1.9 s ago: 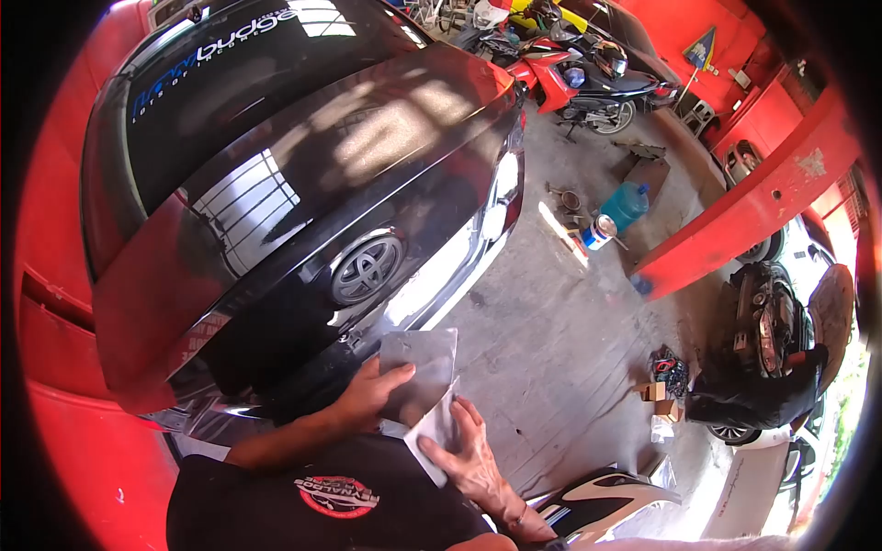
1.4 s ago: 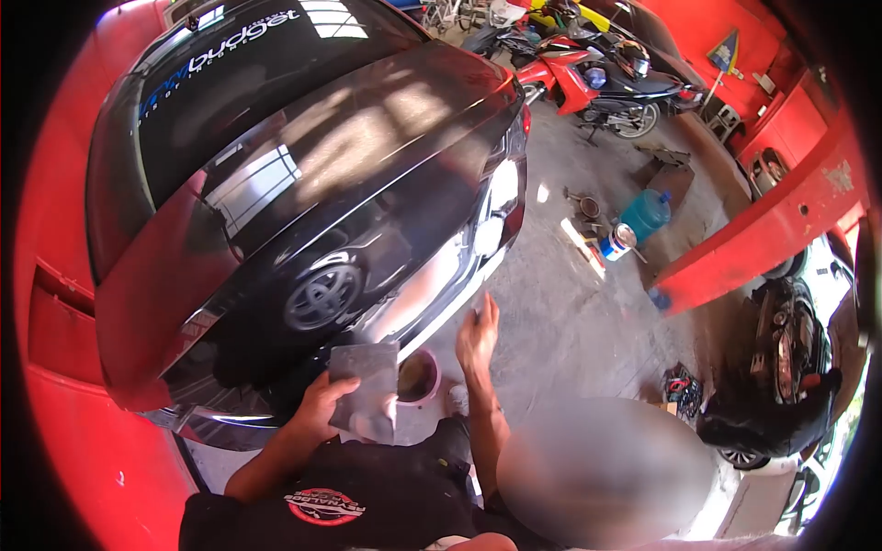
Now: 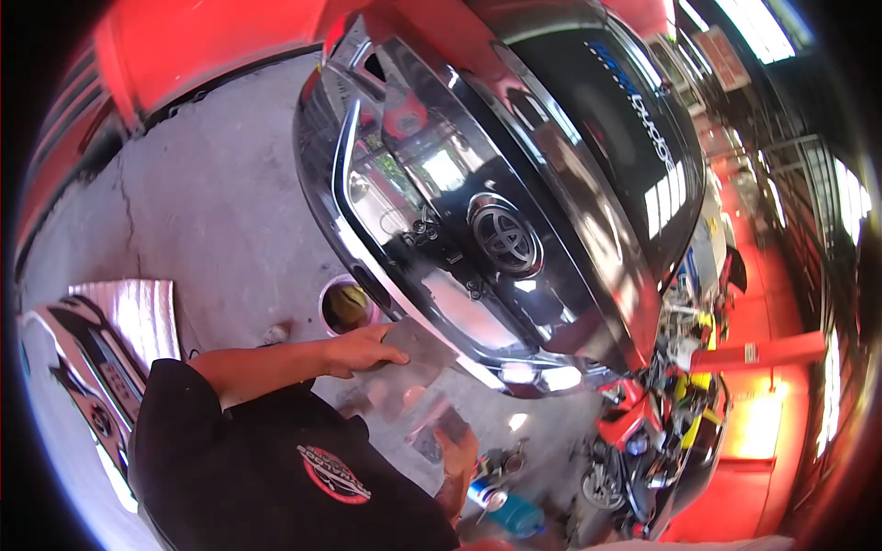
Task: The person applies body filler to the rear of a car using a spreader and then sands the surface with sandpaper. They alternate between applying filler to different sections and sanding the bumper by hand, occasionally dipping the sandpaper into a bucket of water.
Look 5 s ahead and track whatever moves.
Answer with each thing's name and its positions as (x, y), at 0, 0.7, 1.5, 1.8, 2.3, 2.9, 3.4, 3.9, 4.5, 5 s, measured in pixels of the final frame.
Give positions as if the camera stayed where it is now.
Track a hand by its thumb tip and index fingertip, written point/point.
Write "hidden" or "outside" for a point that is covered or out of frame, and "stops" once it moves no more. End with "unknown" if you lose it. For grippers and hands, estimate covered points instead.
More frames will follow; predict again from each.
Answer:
square metal filler spreader: (413, 355) (390, 374) (384, 365) (382, 369) (388, 361) (357, 354) (356, 352) (350, 350) (379, 367) (358, 350)
metal spreader with pink filler on its edge: (437, 430) (452, 348) (446, 305) (460, 382) (404, 379) (462, 346) (464, 339) (456, 329) (420, 370) (422, 374)
left hand: (407, 364)/(419, 347) (389, 374)/(395, 366) (380, 364)/(385, 357) (379, 371)/(388, 363) (385, 358)/(386, 347) (351, 353)/(352, 339) (351, 350)/(352, 337) (345, 349)/(346, 335) (372, 364)/(378, 350) (353, 347)/(354, 335)
right hand: (438, 431)/(449, 422) (451, 357)/(431, 343) (459, 320)/(449, 300) (460, 392)/(465, 377) (399, 390)/(406, 373) (479, 354)/(461, 336) (481, 346)/(463, 327) (476, 339)/(454, 322) (415, 382)/(422, 365) (419, 383)/(428, 371)

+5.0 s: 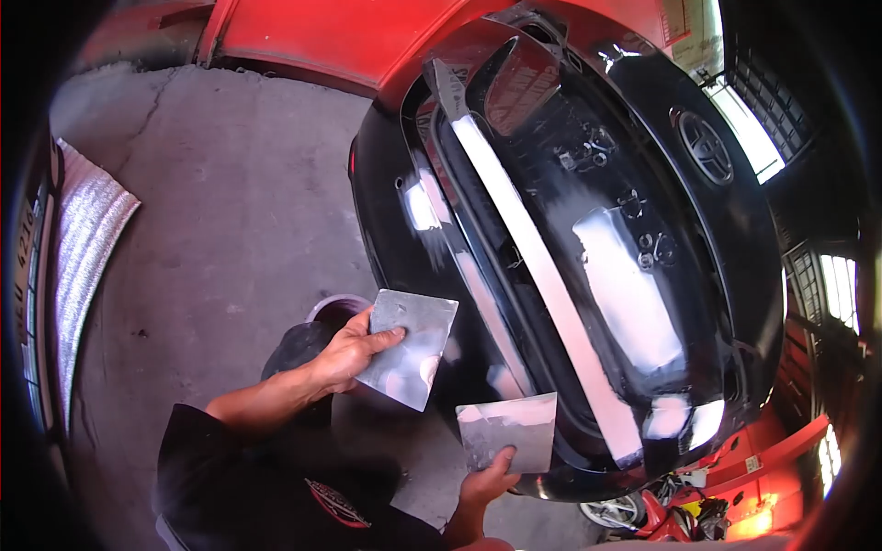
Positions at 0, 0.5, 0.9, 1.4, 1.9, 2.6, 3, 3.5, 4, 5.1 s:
square metal filler spreader: (407, 346) (385, 387) (436, 387) (404, 368) (430, 393) (394, 394) (382, 403) (381, 401) (379, 402) (366, 411)
metal spreader with pink filler on its edge: (507, 433) (485, 432) (465, 430) (439, 428) (458, 428) (633, 408) (608, 234) (596, 233) (598, 219) (665, 383)
left hand: (401, 334)/(408, 316) (382, 375)/(390, 357) (424, 407)/(435, 372) (402, 360)/(408, 342) (427, 395)/(446, 370) (396, 385)/(406, 375) (391, 402)/(399, 394) (394, 396)/(399, 389) (379, 400)/(392, 388) (372, 400)/(372, 405)
right hand: (505, 447)/(515, 431) (389, 458)/(400, 433) (402, 437)/(418, 404) (415, 455)/(421, 439) (455, 449)/(459, 421) (591, 457)/(597, 422) (602, 260)/(578, 238) (603, 267)/(565, 236) (611, 246)/(572, 218) (659, 424)/(643, 387)

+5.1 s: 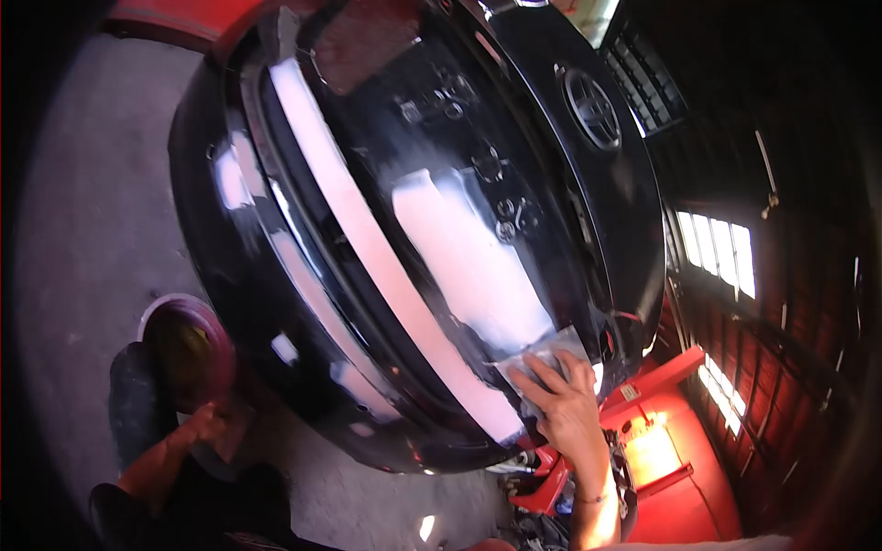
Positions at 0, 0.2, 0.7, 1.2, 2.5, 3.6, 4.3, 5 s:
square metal filler spreader: (223, 428) (236, 422) (217, 355) (233, 414) (230, 420) (239, 378) (248, 413) (252, 419)
metal spreader with pink filler on its edge: (543, 366) (561, 335) (472, 274) (453, 194) (536, 359) (504, 391) (438, 341) hidden
left hand: (225, 414)/(227, 419) (233, 418)/(240, 402) (202, 345)/(210, 308) (227, 405)/(236, 392) (227, 415)/(236, 398) (227, 373)/(235, 344) (240, 406)/(245, 384) (244, 411)/(252, 394)
right hand: (543, 409)/(517, 375) (531, 394)/(525, 345) (467, 333)/(423, 288) (461, 244)/(408, 201) (530, 400)/(501, 365) (473, 440)/(504, 376) (444, 389)/(452, 328) (313, 495)/(318, 455)

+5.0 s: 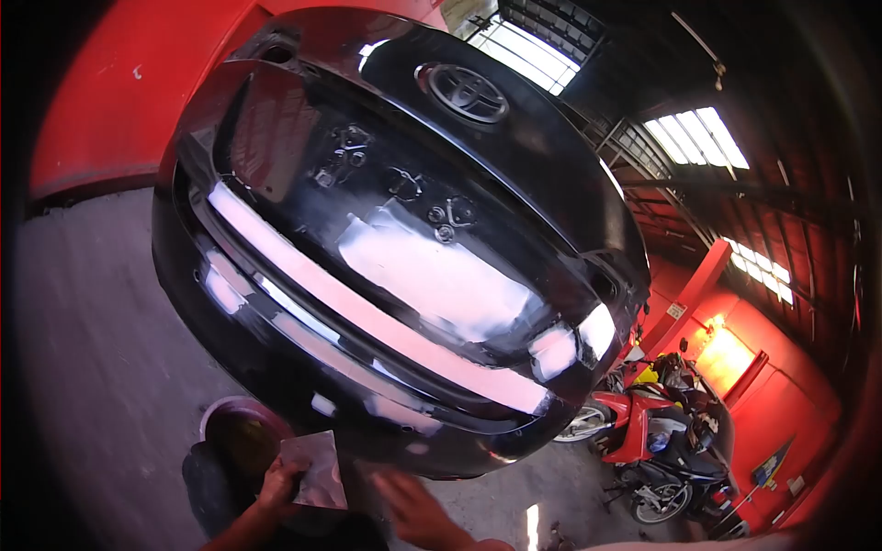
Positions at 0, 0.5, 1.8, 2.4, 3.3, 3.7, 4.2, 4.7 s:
square metal filler spreader: (313, 470) (325, 475) (306, 467) (307, 445) (293, 453) (296, 496) stops
metal spreader with pink filler on its edge: hidden hidden (368, 513) (385, 495) (367, 515) (477, 474) (492, 465) (525, 422)
left hand: (304, 465)/(306, 451) (317, 469)/(317, 448) (297, 460)/(301, 443) (299, 439)/(299, 420) (286, 451)/(288, 435) (288, 504)/(302, 490) (297, 492)/(304, 481) (296, 486)/(304, 475)
right hand: (384, 515)/(371, 477) (381, 525)/(374, 503) (368, 521)/(370, 500) (382, 508)/(382, 481) (364, 527)/(353, 502) (470, 488)/(483, 463) (478, 485)/(485, 456) (500, 452)/(514, 403)

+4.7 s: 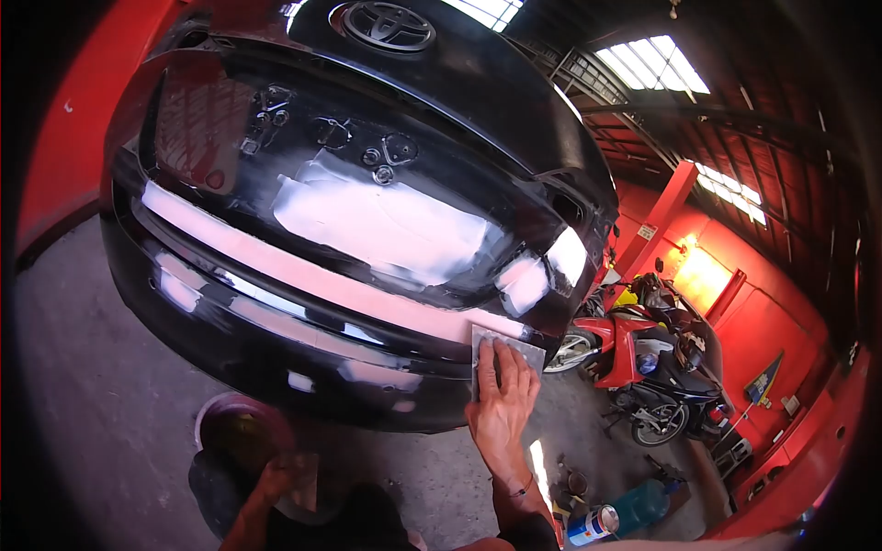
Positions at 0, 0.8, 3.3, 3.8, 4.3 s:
metal spreader with pink filler on its edge: (504, 364) (504, 349) (513, 353) (538, 355) (462, 373)
right hand: (485, 399)/(488, 345) (474, 384)/(486, 329) (493, 385)/(496, 332) (525, 375)/(546, 343) (441, 405)/(440, 348)

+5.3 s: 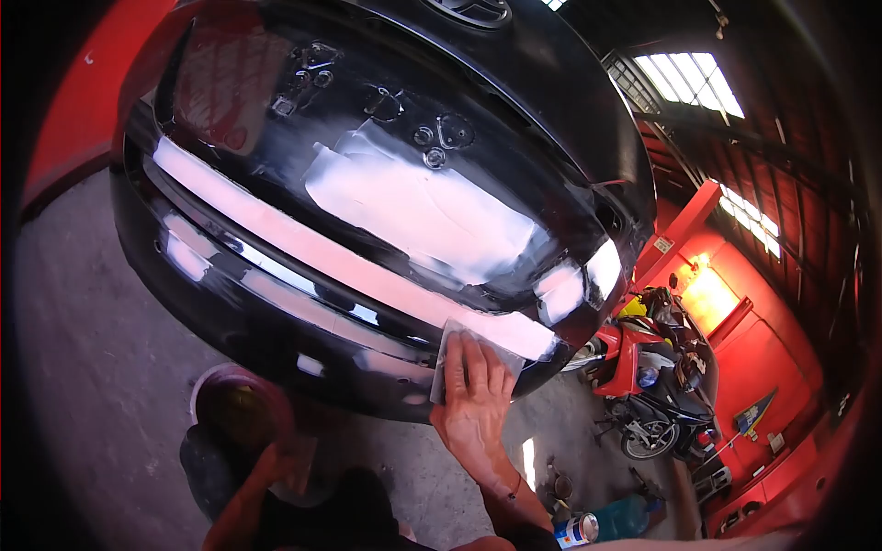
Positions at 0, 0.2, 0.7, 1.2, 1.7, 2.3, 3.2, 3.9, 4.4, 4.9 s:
metal spreader with pink filler on its edge: (475, 364) (498, 374) (507, 373) (506, 377) (471, 383) (468, 364) (470, 333) (430, 339) (516, 376) (400, 331)
right hand: (449, 399)/(457, 339) (471, 406)/(479, 350) (476, 412)/(482, 354) (478, 414)/(483, 356) (450, 418)/(454, 364) (438, 401)/(446, 345) (454, 364)/(489, 314) (396, 376)/(423, 319) (501, 397)/(540, 356) (389, 369)/(421, 307)

